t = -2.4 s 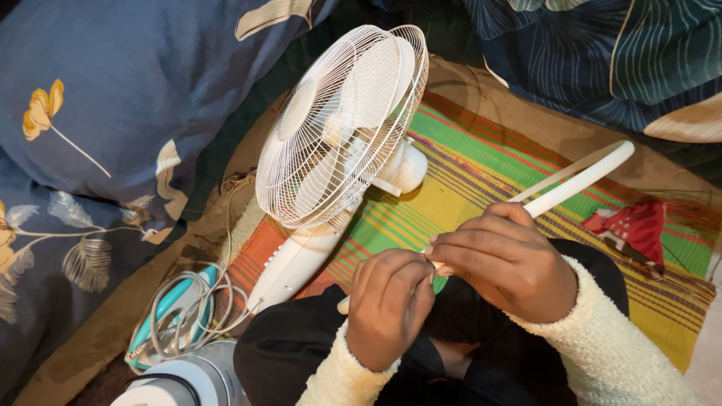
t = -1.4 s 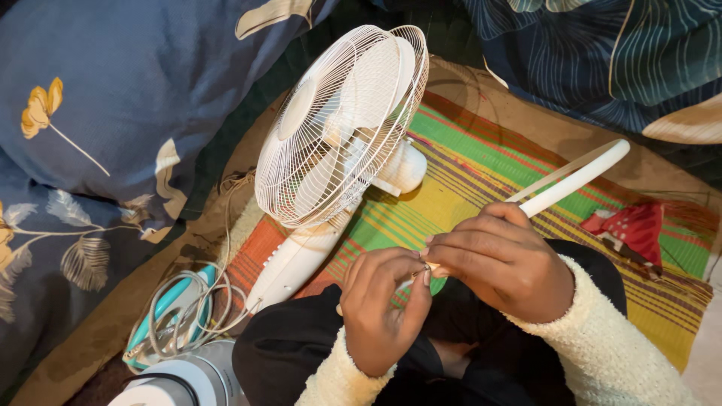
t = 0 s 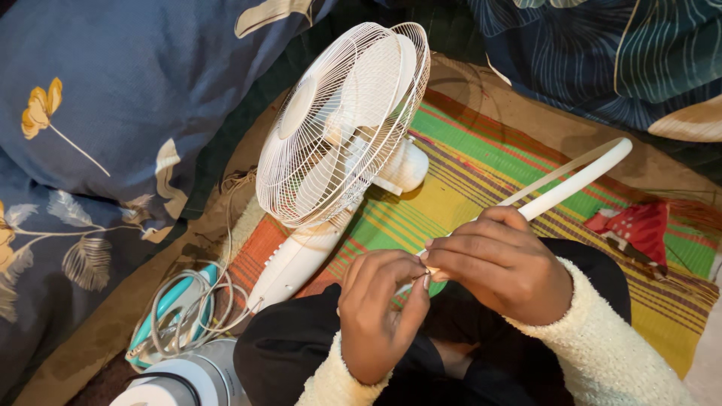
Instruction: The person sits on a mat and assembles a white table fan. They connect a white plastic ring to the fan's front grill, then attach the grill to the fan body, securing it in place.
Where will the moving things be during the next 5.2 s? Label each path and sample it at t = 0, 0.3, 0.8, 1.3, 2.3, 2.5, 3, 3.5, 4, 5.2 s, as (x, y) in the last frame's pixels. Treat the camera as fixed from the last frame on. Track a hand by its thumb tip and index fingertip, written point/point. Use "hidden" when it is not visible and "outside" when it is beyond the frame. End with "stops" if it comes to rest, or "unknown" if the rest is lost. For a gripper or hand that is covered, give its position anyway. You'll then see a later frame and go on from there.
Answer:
white plastic ring: (527, 211) (528, 211) (527, 211) (527, 210) (526, 212) (525, 212) (529, 211) (527, 213) (534, 211) (495, 223)
left hand: (423, 279)/(416, 268) (425, 284)/(422, 274) (422, 281)/(414, 270) (422, 278)/(421, 267) (425, 280)/(415, 269) (424, 279)/(416, 270) (424, 282)/(417, 274) (424, 279)/(417, 270) (423, 275)/(419, 263) (464, 254)/(451, 237)
right hand: (436, 271)/(432, 251) (437, 271)/(431, 252) (439, 273)/(432, 252) (437, 271)/(430, 249) (437, 273)/(430, 252) (437, 273)/(430, 252) (439, 272)/(433, 253) (438, 271)/(432, 252) (447, 264)/(441, 248) (476, 230)/(476, 222)

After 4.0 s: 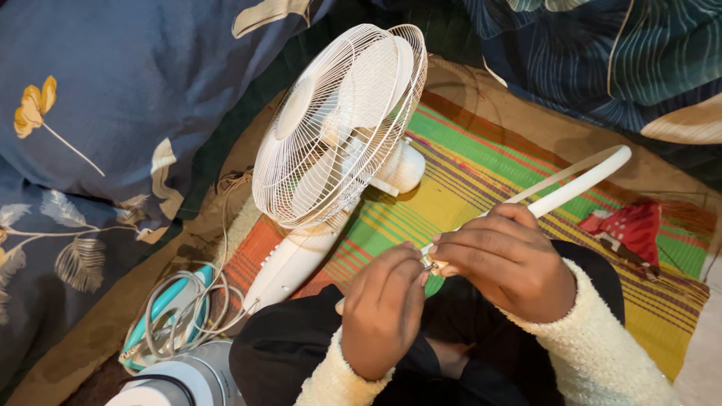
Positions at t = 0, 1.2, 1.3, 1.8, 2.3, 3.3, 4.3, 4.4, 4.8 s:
white plastic ring: (532, 209) (493, 222) (491, 218) (447, 238) (443, 237) (472, 227) (496, 197) (501, 186) (588, 170)
left hand: (422, 272)/(419, 260) (462, 252)/(449, 235) (451, 250)/(439, 237) (373, 271)/(358, 265) (358, 272)/(347, 267) (394, 276)/(383, 269) (464, 250)/(517, 216) (518, 229)/(596, 209) (634, 245)/(689, 214)
right hand: (446, 262)/(440, 245) (474, 229)/(474, 221) (483, 222)/(480, 212) (555, 190)/(561, 206) (564, 189)/(566, 207) (486, 252)/(512, 223) (524, 311)/(524, 275) (552, 309)/(549, 278) (706, 297)/(711, 265)

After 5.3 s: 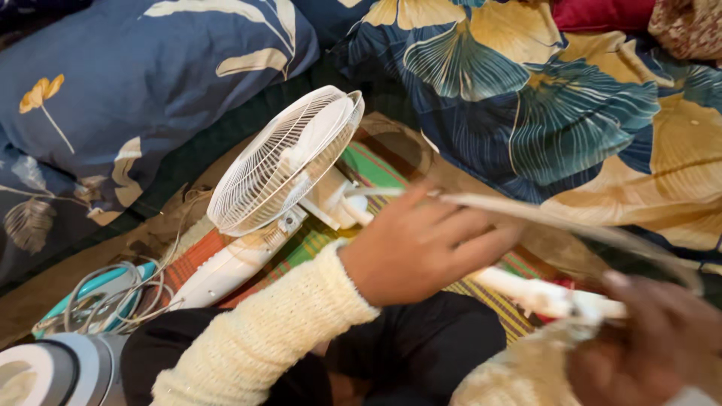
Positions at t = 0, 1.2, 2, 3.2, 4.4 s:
white plastic ring: (525, 254) (367, 329) (303, 303) (321, 262) (308, 264)
left hand: (482, 253)/(510, 225) (370, 355)/(360, 310) (339, 307)/(327, 282) (311, 251)/(309, 238) (318, 264)/(313, 236)
right hand: (603, 328)/(613, 285) (400, 326)/(392, 305) (342, 290)/(344, 279) (348, 240)/(351, 237) (336, 251)/(336, 243)

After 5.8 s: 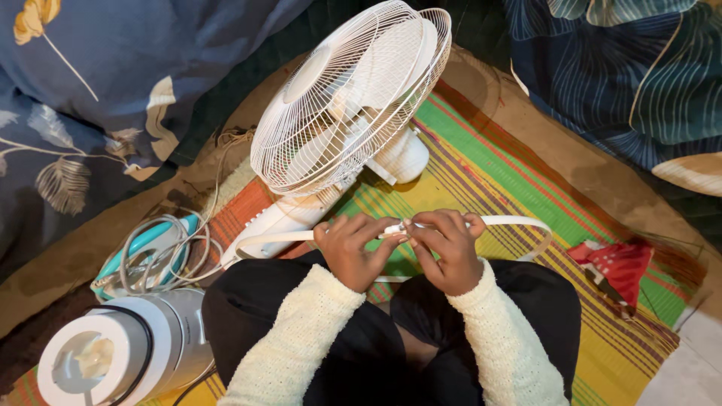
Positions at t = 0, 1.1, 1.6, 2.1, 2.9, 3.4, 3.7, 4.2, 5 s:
white plastic ring: (393, 244) (353, 194) (371, 172) (334, 147) (376, 182) (405, 183) (415, 181) (432, 193) (434, 175)
white wire front fan grill: (332, 90) (332, 90) (332, 90) (332, 90) (326, 95) (320, 88) (321, 85) (313, 83) (313, 73)
white table fan body with blades: (361, 142) (361, 142) (361, 142) (350, 132) (376, 138) (400, 165) (403, 168) (412, 185) (412, 185)
left hand: (402, 235)/(393, 225) (213, 177)/(213, 172) (217, 155)/(226, 157) (260, 150)/(247, 155) (268, 157)/(251, 159) (271, 177)/(280, 181) (290, 201)/(287, 178) (295, 206)/(282, 180) (304, 210)/(293, 199)
right hand: (414, 241)/(407, 226) (475, 215)/(470, 212) (518, 193)/(520, 178) (378, 108)/(417, 54) (480, 203)/(517, 151) (535, 218)/(575, 190) (544, 221)/(583, 197) (577, 221)/(615, 198) (602, 181)/(623, 158)

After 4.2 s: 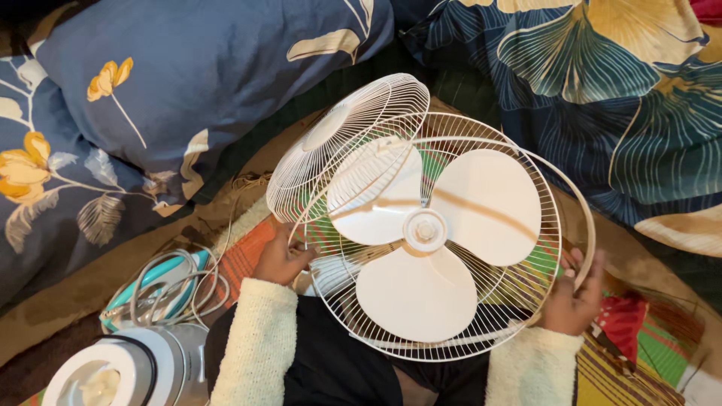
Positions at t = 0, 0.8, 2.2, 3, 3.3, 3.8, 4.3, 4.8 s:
white plastic ring: (440, 242) (442, 226) (444, 239) (451, 237) (446, 242) (439, 241) (438, 243) (438, 251)
white wire front fan grill: (346, 147) (346, 141) (355, 127) (355, 104) (367, 116) (361, 120) stops
left hand: (315, 250)/(304, 226) (324, 254)/(312, 244) (323, 195)/(308, 158) (325, 157)/(287, 120) (345, 178)/(310, 127) (325, 179)/(306, 133) (323, 179)/(307, 134) (330, 183)/(301, 141)
right hand: (568, 271)/(599, 252) (586, 236)/(601, 217) (586, 267)/(588, 241) (585, 260)/(589, 241) (577, 254)/(582, 236) (567, 259)/(571, 238) (569, 259)/(574, 237) (568, 264)/(575, 242)

